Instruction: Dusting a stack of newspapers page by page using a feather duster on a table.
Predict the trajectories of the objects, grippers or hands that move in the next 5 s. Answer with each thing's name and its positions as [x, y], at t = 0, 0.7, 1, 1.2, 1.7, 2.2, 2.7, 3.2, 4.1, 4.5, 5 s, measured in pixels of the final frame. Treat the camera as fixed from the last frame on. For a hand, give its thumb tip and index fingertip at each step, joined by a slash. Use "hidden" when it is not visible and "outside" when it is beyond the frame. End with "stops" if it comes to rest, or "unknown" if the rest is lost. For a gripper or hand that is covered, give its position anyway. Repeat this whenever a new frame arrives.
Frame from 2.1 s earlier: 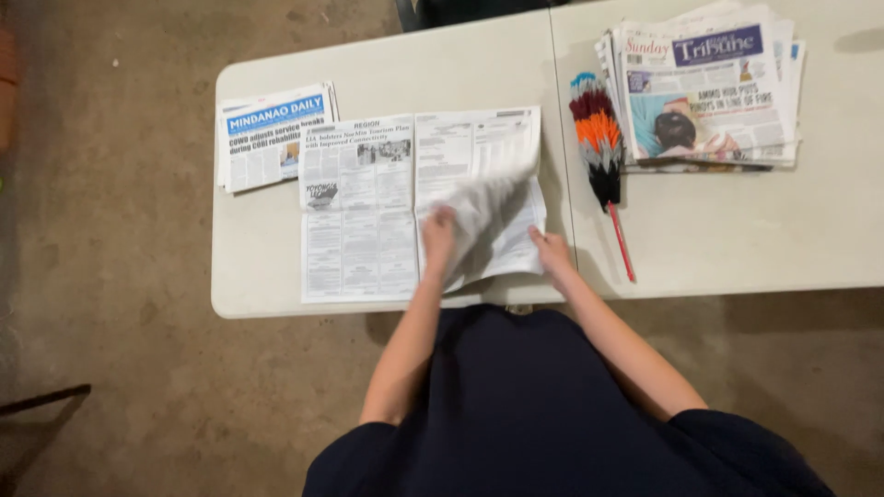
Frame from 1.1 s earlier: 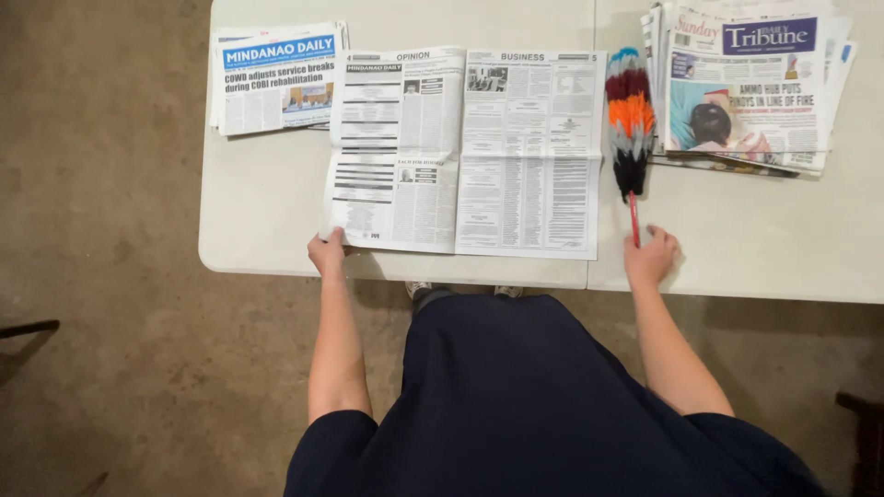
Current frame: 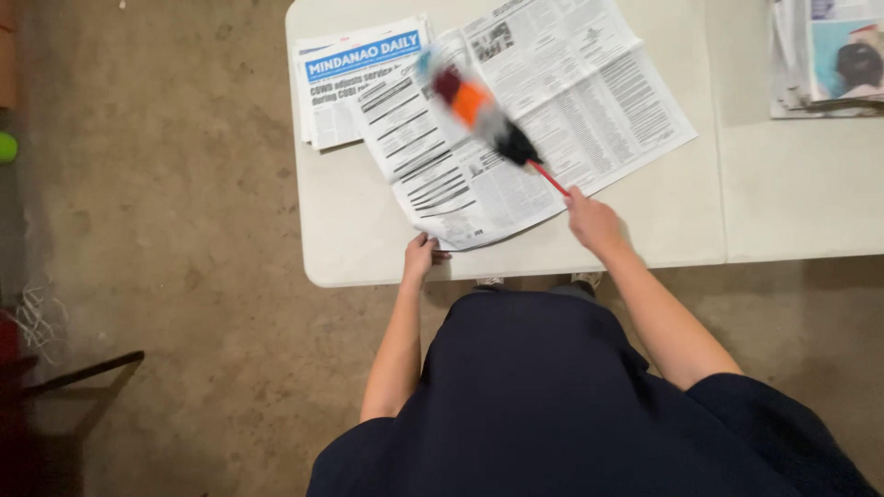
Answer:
multicolored feather duster with red handle: [506, 134] [556, 101] [470, 153] [455, 225] [462, 230] [563, 98] [613, 161] [746, 161] [764, 165] stops
Mindanao Daily newspaper (Macacua / YMCA headlines): [514, 124] [521, 123] [513, 132] [514, 129] [509, 127] [517, 126] [513, 128] [527, 134] [548, 134] [557, 135] [545, 134]
left hand: [432, 239]/[437, 236] [408, 246]/[413, 252] [406, 248]/[411, 255] [403, 247]/[409, 254] [401, 245]/[408, 251] [401, 243]/[409, 250] [403, 241]/[407, 252] [429, 215]/[421, 230] [637, 227]/[630, 205] [662, 191]/[666, 183] [487, 164]/[490, 160]
right hand: [565, 200]/[571, 198] [577, 182]/[581, 193] [532, 210]/[537, 215] [532, 252]/[541, 251] [545, 255]/[556, 257] [581, 185]/[583, 193] [633, 251]/[630, 253] [730, 242]/[732, 245] [669, 191]/[674, 192] [685, 181]/[679, 181] [649, 223]/[646, 191]

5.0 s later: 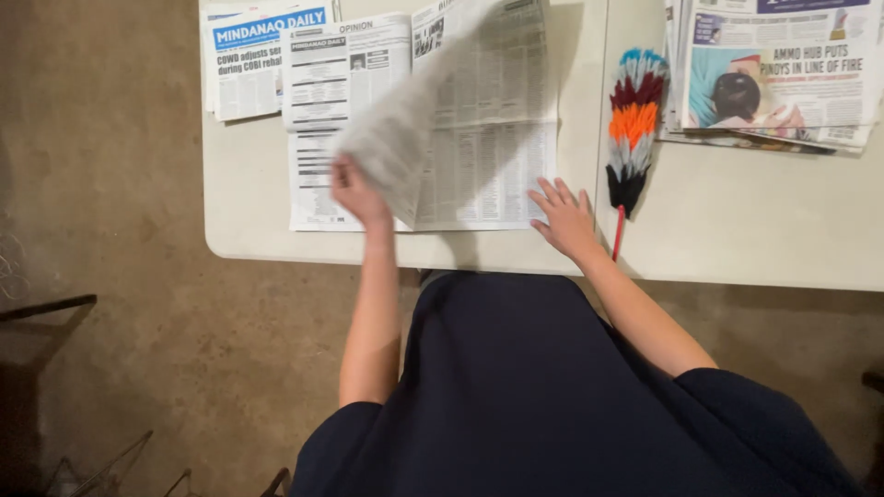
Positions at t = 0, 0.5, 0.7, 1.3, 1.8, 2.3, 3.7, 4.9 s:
multicolored feather duster with red handle: [627, 166] [627, 166] [638, 168] [410, 167] [396, 129] [420, 84] [464, 165] [583, 115]
Mindanao Daily newspaper (Macacua / YMCA headlines): [414, 124] [447, 127] [445, 126] [436, 119] [436, 114] [430, 122] [433, 131] [431, 129]
left hand: [344, 155]/[353, 150] [321, 222]/[320, 229] [321, 223]/[321, 226] [317, 221]/[323, 226] [315, 217]/[323, 222] [306, 216]/[315, 222] [301, 218]/[309, 222] [493, 241]/[487, 205]
right hand: [532, 222]/[530, 189] [577, 222]/[603, 192] [612, 244]/[646, 240] [479, 211]/[486, 217] [445, 184]/[456, 197] [436, 162]/[444, 177] [516, 235]/[523, 244] [537, 212]/[552, 212]

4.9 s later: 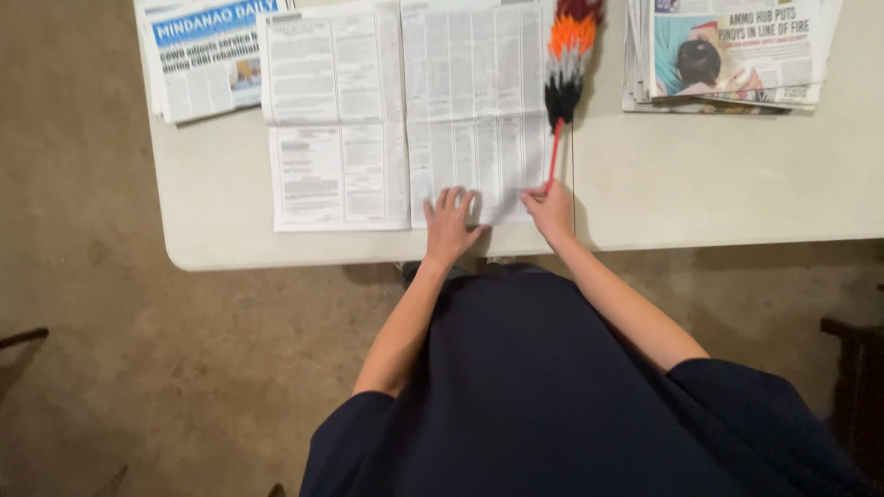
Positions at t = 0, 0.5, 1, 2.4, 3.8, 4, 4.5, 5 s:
multicolored feather duster with red handle: [562, 91] [553, 86] [602, 80] [302, 211] [475, 60] stops
Mindanao Daily newspaper (Macacua / YMCA headlines): [407, 119] [399, 118] [378, 128] [338, 141] [361, 115] [368, 117] [344, 121] [421, 74]
left hand: [484, 227]/[474, 192] [478, 197]/[483, 187] [381, 180]/[374, 170] [238, 214]/[219, 208] [267, 163]/[280, 162] [248, 146]/[264, 151] [309, 172]/[289, 127] [338, 80]/[348, 78]
right hand: [523, 193]/[538, 192] [534, 183]/[539, 189] [572, 178]/[563, 194] [389, 237]/[402, 237] [417, 193]/[413, 153] [412, 165]/[411, 155] [400, 150]/[431, 133] [447, 185]/[470, 167]

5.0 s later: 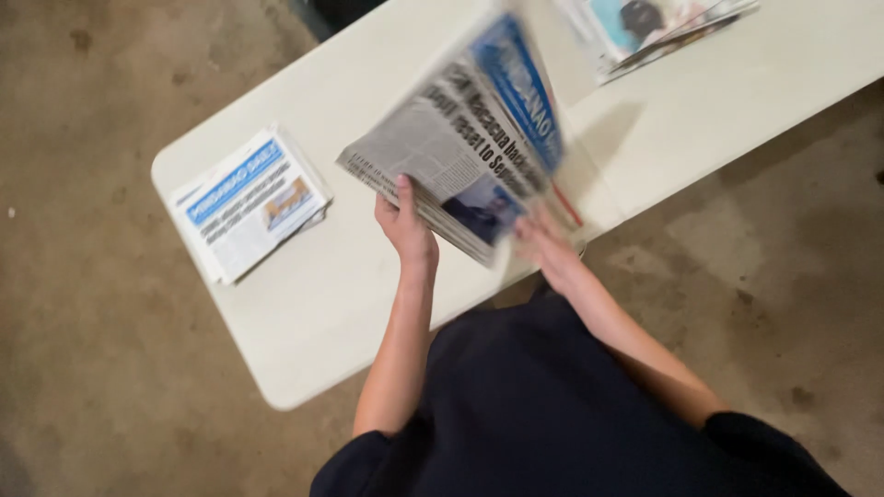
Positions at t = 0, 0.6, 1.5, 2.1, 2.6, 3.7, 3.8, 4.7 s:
Mindanao Daily newspaper (Macacua / YMCA headlines): [463, 145] [648, 13] outside outside stops
Mindanao Daily newspaper (COWD headline): [253, 207] [253, 207] [253, 207] [253, 207] [253, 207] [393, 202] [409, 193] [405, 157]
left hand: [408, 178]/[413, 174] [517, 98]/[518, 97] [577, 53]/[544, 28] [417, 163]/[412, 154] [303, 243]/[298, 229] [343, 258]/[325, 257] [354, 249]/[361, 243] [363, 180]/[370, 179]
right hand: [526, 225]/[535, 202] [673, 91]/[673, 67] outside [567, 76]/[563, 74] [435, 195]/[432, 196] [468, 187]/[467, 181] [483, 183]/[481, 176] [433, 206]/[407, 187]

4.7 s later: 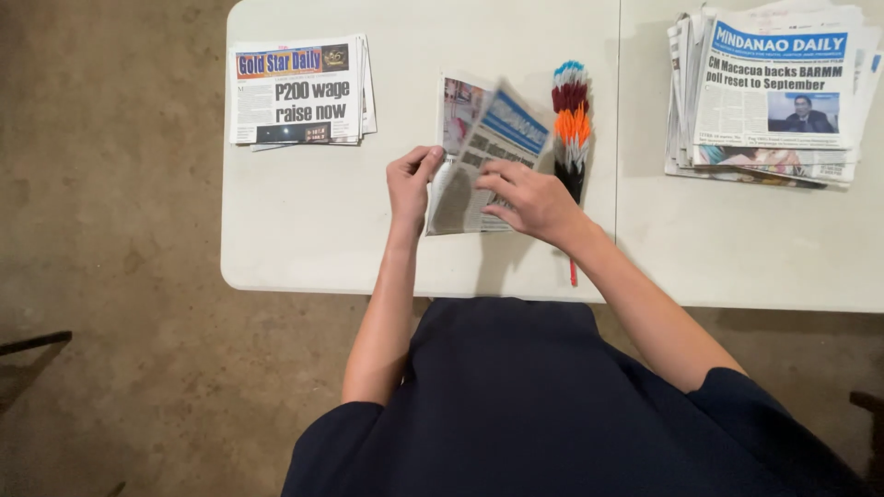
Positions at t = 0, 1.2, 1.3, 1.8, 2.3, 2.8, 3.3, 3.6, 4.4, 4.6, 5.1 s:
multicolored feather duster with red handle: [570, 168] [570, 168] [570, 168] [570, 168] [570, 168] [570, 168] [609, 179] [609, 176] [502, 181] [558, 161] [561, 218]
Mindanao Daily newspaper (COWD headline): [490, 156] [476, 143] [468, 137] [467, 171] [472, 172] [487, 186] [504, 165] [513, 162] stops
left hand: [437, 153]/[443, 154] [439, 148]/[438, 138] [424, 151]/[422, 154] [405, 153]/[405, 154] [421, 170]/[417, 168] [440, 196]/[430, 196] [481, 208]/[476, 172] [484, 203]/[475, 167] [446, 253]/[450, 227] [445, 253]/[437, 222] [443, 247]/[427, 229]
right hand: [488, 211]/[479, 184] [507, 110]/[536, 79] [555, 107]/[609, 79] [530, 170]/[532, 167] [529, 175]/[530, 165] [539, 185]/[546, 183] [596, 211]/[618, 206] [605, 239]/[607, 243] [543, 243]/[543, 256] [567, 237]/[567, 250] [581, 288]/[583, 297]

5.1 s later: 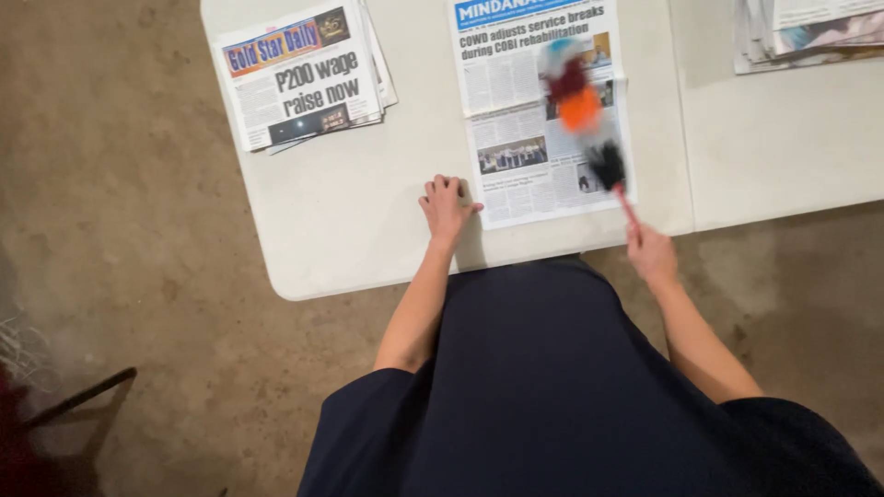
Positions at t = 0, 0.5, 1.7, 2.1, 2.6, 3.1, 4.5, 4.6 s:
multicolored feather duster with red handle: [599, 155] [671, 129] [702, 112] [689, 108] [689, 95] [729, 48] [565, 80] [597, 55]
Mindanao Daily newspaper (COWD headline): [543, 102] [540, 95] [555, 85] [558, 81] [558, 76] [567, 74] [534, 78] [538, 80]
left hand: [480, 208]/[461, 191] [484, 196]/[482, 181] [614, 181]/[612, 177] [612, 187]/[616, 184] [621, 167]/[617, 166] [540, 120]/[539, 118] [410, 199]/[411, 197] [414, 199]/[416, 199]
right hand: [630, 224]/[632, 234] [664, 209]/[659, 225] [700, 190]/[694, 209] [659, 199]/[653, 207] [655, 186]/[646, 195] [692, 144]/[671, 166] [606, 139]/[603, 147] [607, 128]/[602, 138]

